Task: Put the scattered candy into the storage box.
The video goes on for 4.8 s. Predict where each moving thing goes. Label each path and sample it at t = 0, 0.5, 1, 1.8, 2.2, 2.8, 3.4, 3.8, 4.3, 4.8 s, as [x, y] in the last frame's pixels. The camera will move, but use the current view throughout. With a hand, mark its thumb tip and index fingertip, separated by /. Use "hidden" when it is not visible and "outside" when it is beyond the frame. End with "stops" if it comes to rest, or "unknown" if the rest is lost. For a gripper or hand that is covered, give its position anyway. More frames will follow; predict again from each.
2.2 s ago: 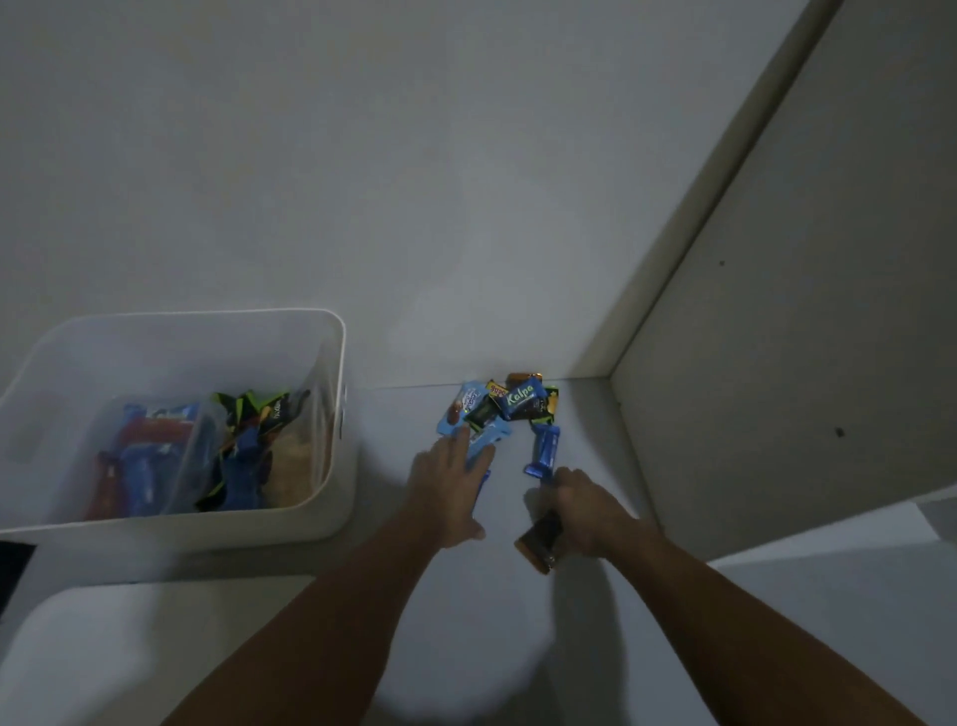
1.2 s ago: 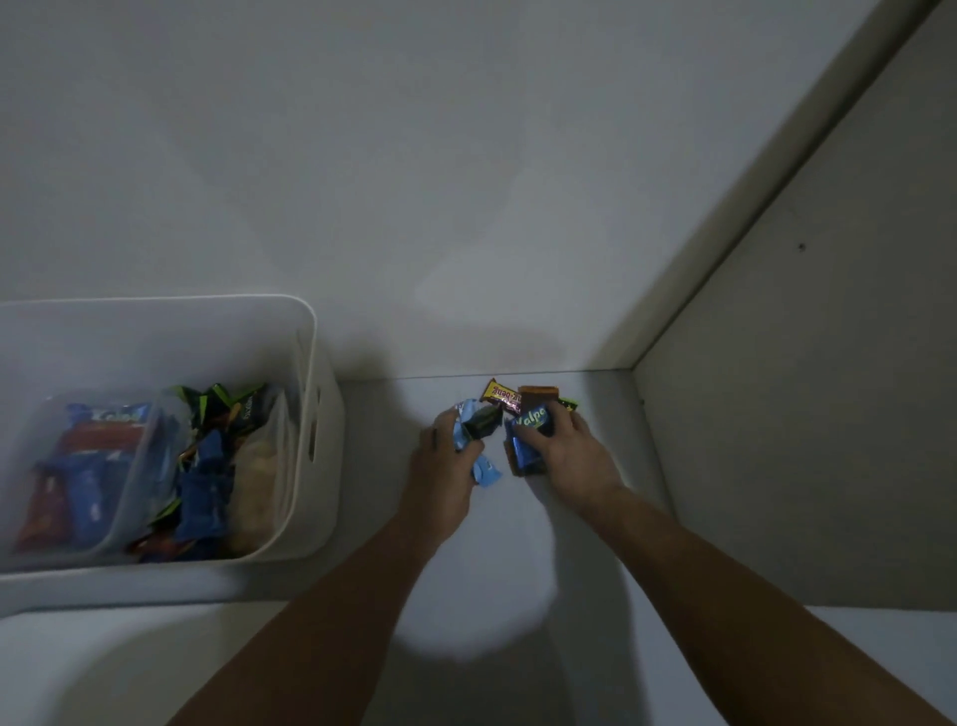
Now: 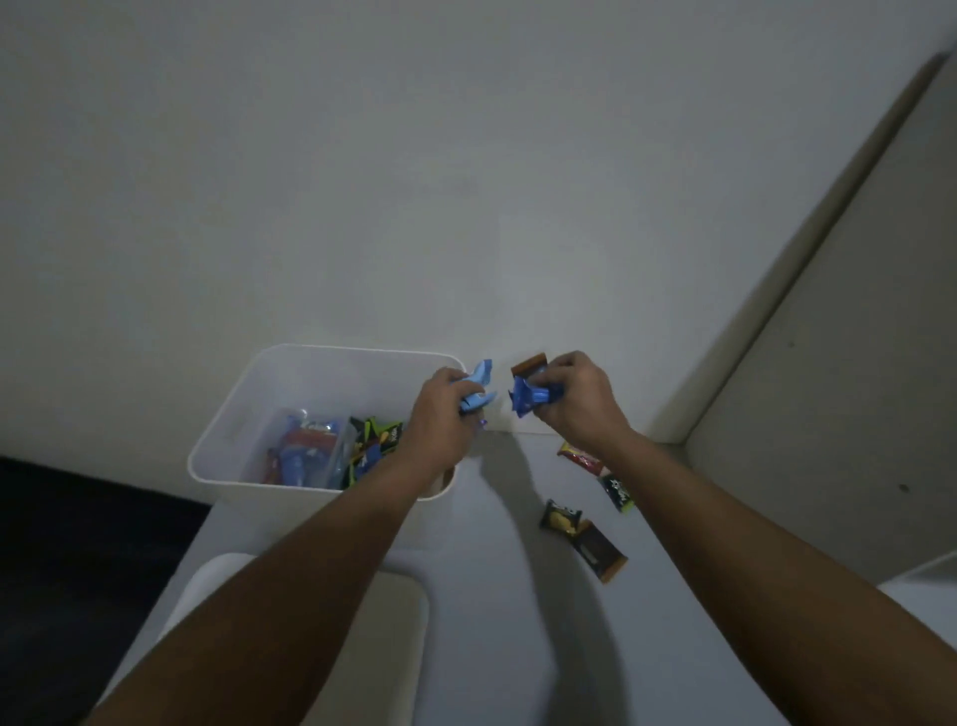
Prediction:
light blue candy packets: [477, 386] [355, 453] [355, 453] [355, 453] [355, 453] [355, 453] hidden hidden hidden hidden
dark blue candy packets: [531, 388] [397, 422] [381, 460] stops
red and yellow candy bar: [580, 457] [580, 457] [580, 457] [580, 457] [587, 460] [565, 491] [396, 394] [350, 450] stops
black and green candy packet: [616, 489] [616, 489] [616, 489] [616, 489] [615, 480] [611, 483] [457, 374] [364, 427] hidden hidden
dark brown candy bar: [600, 551] [600, 551] [600, 551] [600, 551] [601, 505] [598, 493] [436, 381] hidden hidden hidden
left hand: [475, 419]/[477, 398] [365, 441]/[353, 393] [470, 418]/[468, 396] [548, 533]/[580, 474] [553, 505]/[588, 444] [555, 491]/[566, 483] [403, 417]/[396, 398] [328, 441]/[326, 413] [268, 445]/[266, 428] [281, 442]/[241, 409]
right hand: [536, 411]/[535, 388] [403, 427]/[397, 396] [576, 421]/[559, 403] [593, 568]/[599, 490] [601, 506]/[601, 482] [598, 499]/[600, 493] [450, 398]/[436, 378] [391, 411]/[379, 379] [287, 433]/[306, 414] [334, 437]/[353, 416]

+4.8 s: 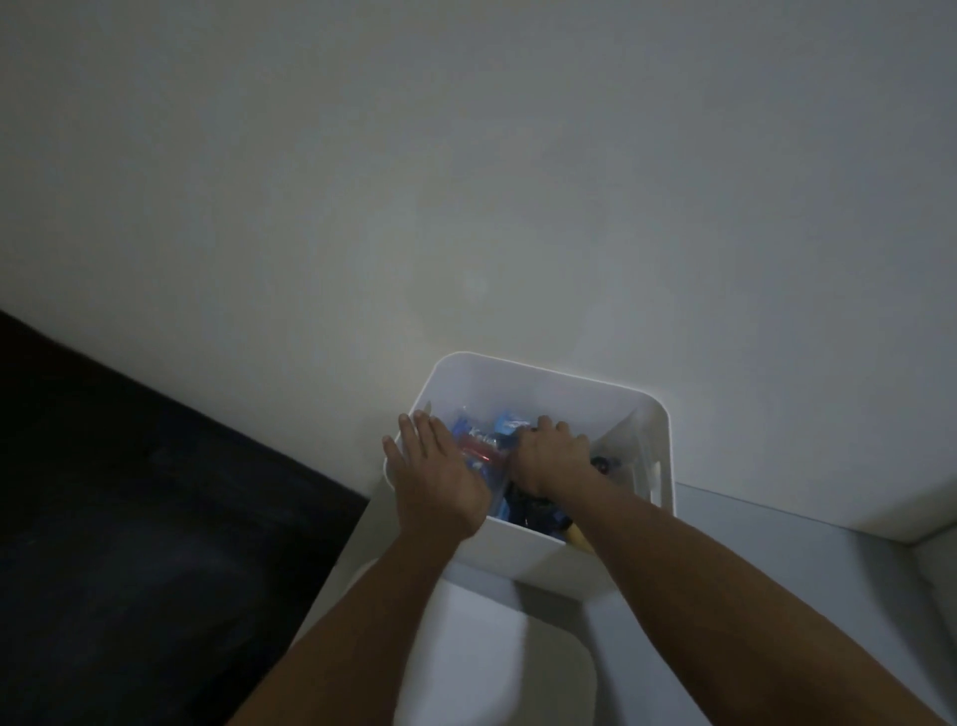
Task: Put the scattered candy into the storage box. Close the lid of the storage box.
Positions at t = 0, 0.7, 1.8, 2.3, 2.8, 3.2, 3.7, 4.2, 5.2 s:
white storage box lid: [471, 666] [471, 666] [463, 526] [536, 428] [534, 447] stops
left hand: [470, 462]/[431, 418] [395, 543]/[352, 513] [299, 467]/[307, 486] [412, 400]/[424, 397] [422, 413]/[415, 389] [471, 416]/[454, 381] [477, 420]/[464, 385] [494, 404]/[463, 359] [520, 542]/[516, 421]
right hand: [510, 461]/[525, 439] [588, 602]/[587, 587] [626, 555]/[645, 520] [689, 466]/[680, 445] [675, 492]/[672, 478] [617, 461]/[645, 440] [590, 462]/[621, 427] [598, 434]/[631, 408] [551, 565]/[583, 445]

